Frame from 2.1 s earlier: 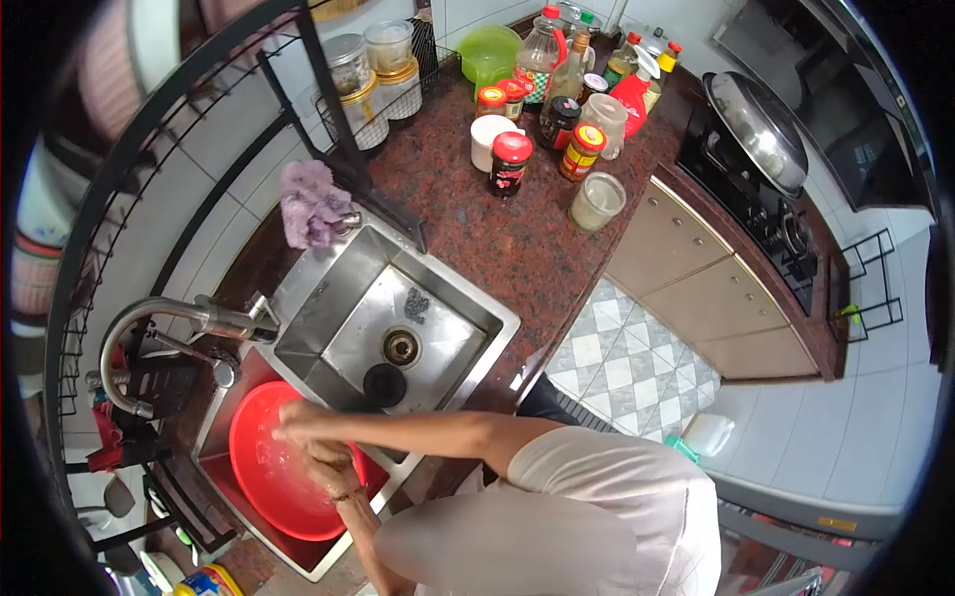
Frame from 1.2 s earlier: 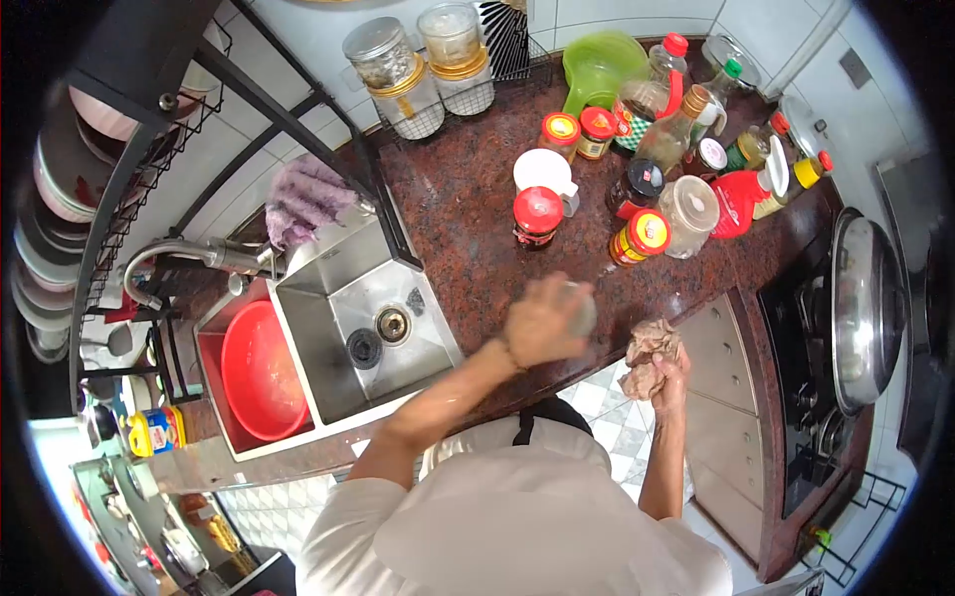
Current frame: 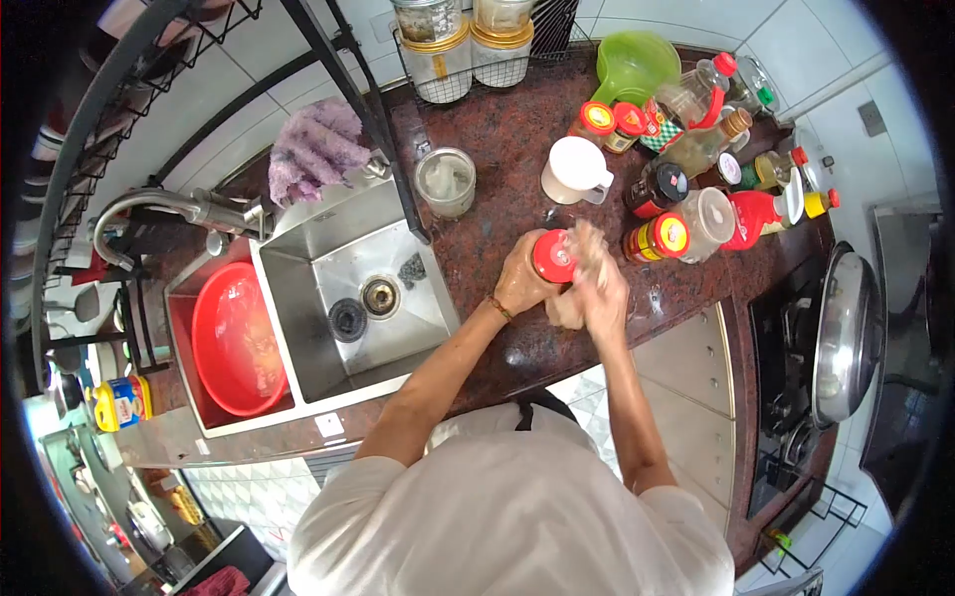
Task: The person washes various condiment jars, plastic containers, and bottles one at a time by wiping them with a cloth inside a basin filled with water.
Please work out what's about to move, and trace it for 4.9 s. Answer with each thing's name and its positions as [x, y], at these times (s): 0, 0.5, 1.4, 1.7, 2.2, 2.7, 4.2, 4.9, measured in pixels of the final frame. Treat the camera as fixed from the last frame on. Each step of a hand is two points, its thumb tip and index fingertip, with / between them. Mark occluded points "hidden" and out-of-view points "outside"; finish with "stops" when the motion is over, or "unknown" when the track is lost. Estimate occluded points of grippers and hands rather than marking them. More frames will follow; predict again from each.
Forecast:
beige cloth: [579, 283] [568, 275] [557, 269] [578, 292] [546, 310] [459, 318] [361, 331] [420, 333]
dark sauce jar with red lid: [555, 258] [552, 265] [535, 265] [547, 272] [529, 251] [440, 275] [269, 350] [259, 359]
left hand: [570, 278]/[549, 229] [572, 280]/[556, 237] [548, 254]/[540, 237] [539, 245]/[550, 242] [514, 248]/[522, 246] [418, 286]/[448, 271] [268, 321]/[267, 314] [279, 351]/[279, 345]
right hand: [577, 262]/[580, 227] [574, 270]/[579, 241] [558, 268]/[574, 242] [565, 273]/[578, 244] [540, 290]/[547, 261] [464, 319]/[461, 281] [355, 317]/[353, 302] [414, 319]/[416, 305]

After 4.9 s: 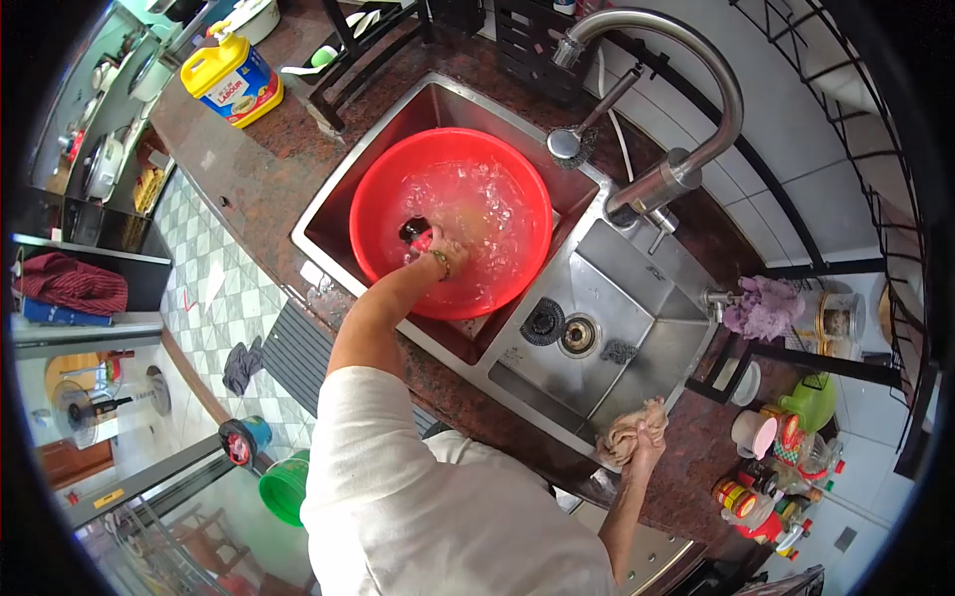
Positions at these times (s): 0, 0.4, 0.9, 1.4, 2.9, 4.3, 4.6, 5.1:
beige cloth: [630, 434] [635, 441] [638, 437] [634, 422] [634, 403] [614, 427] [653, 453] [697, 490]
dark sauce jar with red lid: [421, 237] [401, 225] [409, 202] [440, 221] [634, 375] hidden [507, 225] [731, 439]
left hand: [457, 265]/[458, 256] [432, 259]/[437, 246] [415, 245]/[418, 239] [445, 245]/[457, 218] [638, 353]/[648, 348] [492, 242]/[475, 211] [497, 243]/[513, 185] [723, 460]/[742, 421]
right hand: [641, 425]/[646, 415] [649, 428]/[655, 419] [649, 427]/[655, 416] [643, 413]/[651, 400] [663, 382]/[647, 374] [613, 425]/[626, 409] [665, 454]/[672, 437] [717, 496]/[721, 485]

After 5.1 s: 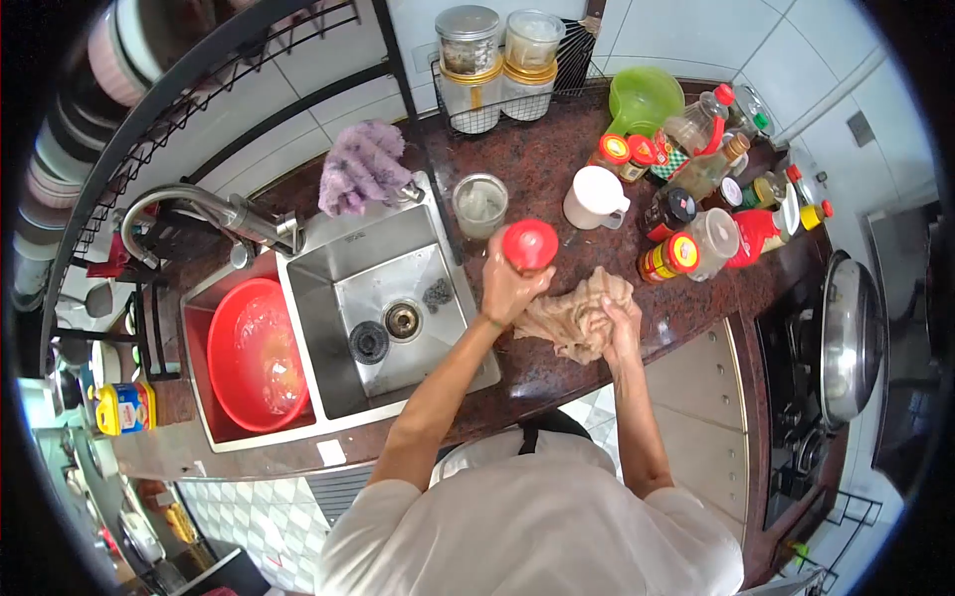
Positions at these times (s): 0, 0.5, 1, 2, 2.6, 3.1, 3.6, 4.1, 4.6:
beige cloth: [576, 316] [607, 289] [592, 258] [557, 243] [583, 267] [577, 276] [585, 280] [568, 246] [588, 273]
dark sauce jar with red lid: [528, 247] [542, 169] stops
plastic container with pale pink lid and handle: [594, 198] [594, 198] [576, 201] [559, 233] [555, 253] [550, 253] [538, 264] [530, 256] [552, 270]
left hand: [548, 269]/[508, 226] [549, 195]/[521, 159] [578, 204]/[551, 179] [565, 277]/[559, 274] [552, 277]/[549, 288] [538, 271]/[542, 290] [508, 279]/[524, 308] [509, 269]/[533, 287] [515, 276]/[531, 318]
right hand: [604, 295]/[602, 280] [627, 272]/[627, 259] [595, 258]/[589, 243] [563, 251]/[559, 235] [579, 229]/[572, 212] [583, 235]/[570, 226] [562, 235]/[545, 233] [561, 252]/[562, 245] [572, 237]/[559, 234]

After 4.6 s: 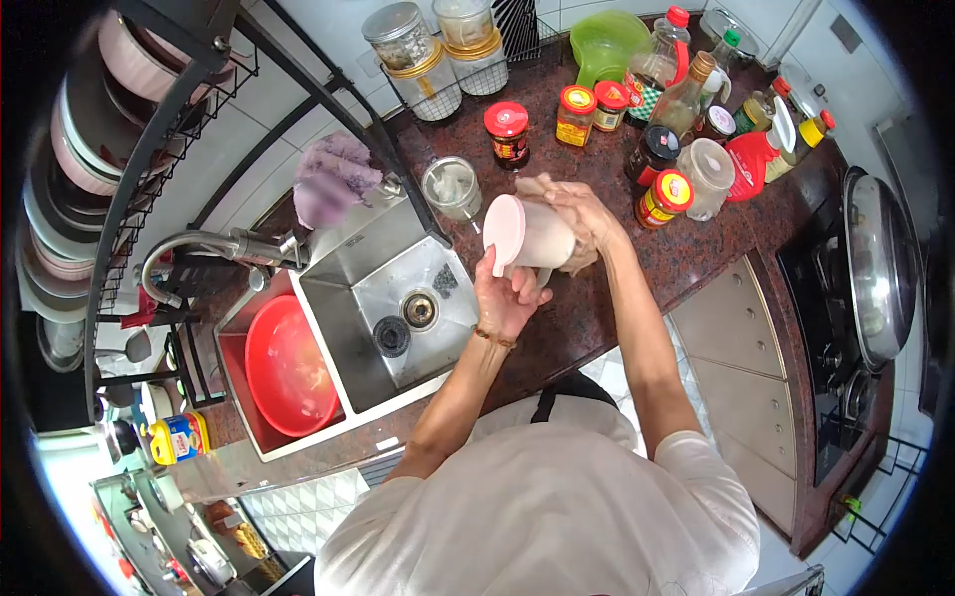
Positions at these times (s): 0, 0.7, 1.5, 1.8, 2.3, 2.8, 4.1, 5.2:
beige cloth: [570, 231] [568, 262] [553, 251] [559, 244] [581, 262] [555, 273] [567, 280] [559, 266]
plastic container with pale pink lid and handle: [527, 235] [535, 225] [525, 257] [535, 275] [521, 263] [518, 261] [544, 244] [531, 238]
left hand: [486, 248]/[510, 286] [522, 241]/[533, 252] [518, 287]/[503, 220] [522, 298]/[513, 243] [529, 279]/[488, 240] [522, 268]/[489, 244] [551, 247]/[519, 213] [533, 239]/[499, 211]
right hand: [544, 198]/[533, 198] [582, 225]/[566, 214] [556, 250]/[551, 234] [558, 230]/[552, 228] [583, 235]/[582, 222] [551, 270]/[546, 258] [568, 267]/[567, 256] [560, 256]/[559, 236]

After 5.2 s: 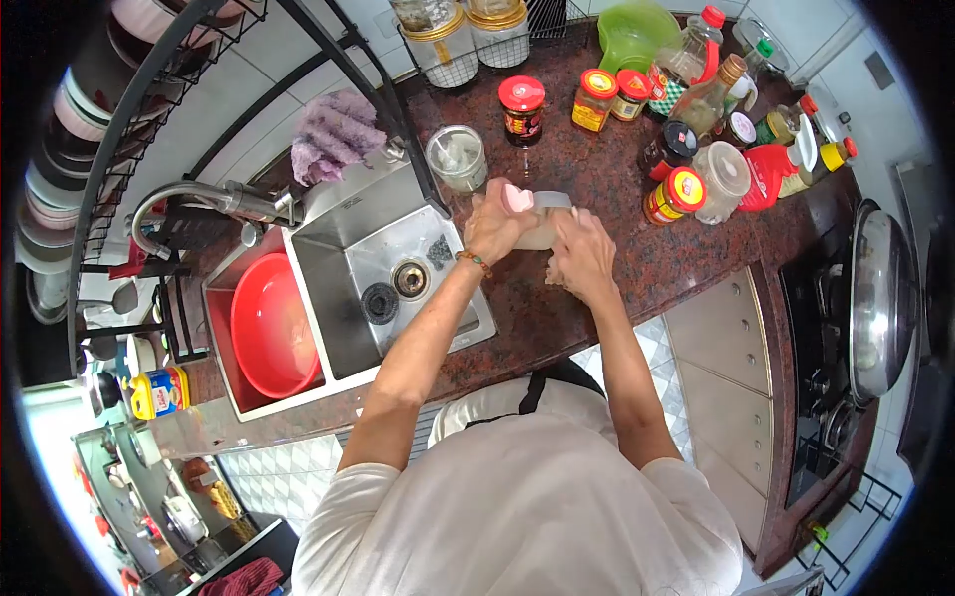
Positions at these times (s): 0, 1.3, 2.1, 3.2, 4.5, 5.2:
beige cloth: [560, 250] [548, 274] [545, 265] stops
plastic container with pale pink lid and handle: [534, 218] [452, 268] [359, 276] [378, 229] [345, 241] [342, 233]
left hand: [535, 219]/[504, 186] [457, 283]/[417, 243] [349, 280]/[362, 263] [380, 234]/[367, 223] [320, 249]/[339, 237] [317, 244]/[340, 227]
right hand: [562, 240]/[563, 219] [541, 264]/[538, 246] [394, 230]/[393, 207] [372, 212]/[370, 200] [366, 219]/[361, 211] [374, 221]/[371, 209]

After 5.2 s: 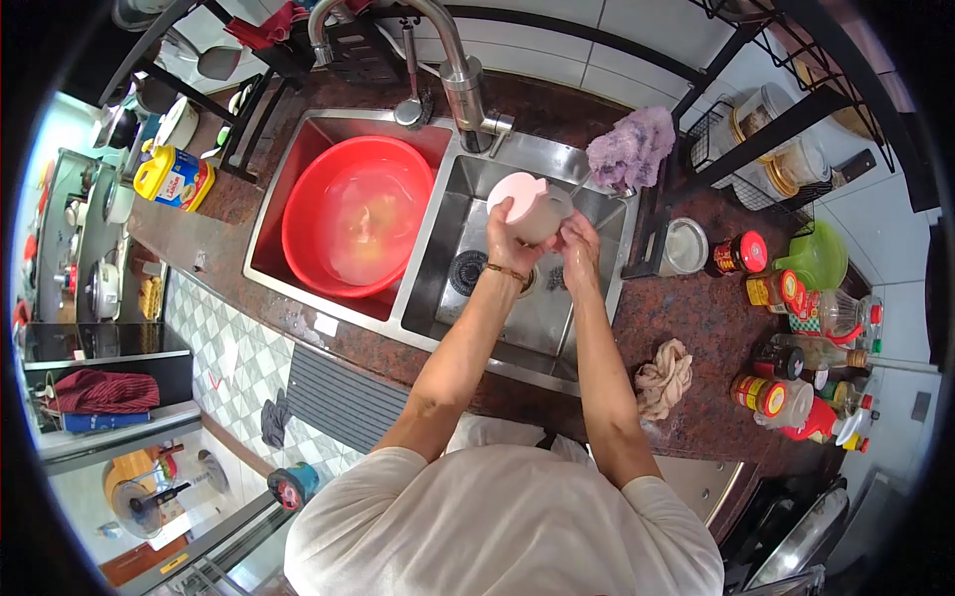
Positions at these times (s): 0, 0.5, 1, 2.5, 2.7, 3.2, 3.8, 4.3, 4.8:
beige cloth: [662, 380] [662, 380] [662, 380] [662, 380] [671, 364] [705, 362] [701, 381] [693, 378] [695, 406]
plastic container with pale pink lid and handle: [527, 207] [542, 216] [545, 214] [516, 259] [516, 273] [659, 325] [714, 285] stops
small yellow-label jar with red and yellow lid: [771, 289] [771, 289] [771, 289] [771, 289] [771, 289] [771, 289] [771, 289] [776, 285] [730, 342]
left hand: [505, 199]/[528, 199] [520, 206]/[543, 203] [522, 202]/[543, 204] [519, 287]/[511, 240] [520, 289]/[515, 251] [660, 327]/[637, 299] [708, 282]/[677, 260] [779, 318]/[777, 271] [740, 366]/[743, 329]
right hand: [565, 225]/[565, 209] [564, 208]/[582, 193] [589, 219]/[594, 203] [614, 291]/[621, 272] [650, 368]/[666, 356] [718, 366]/[732, 352] [713, 391]/[726, 379] [684, 397]/[705, 381] [705, 418]/[717, 402]

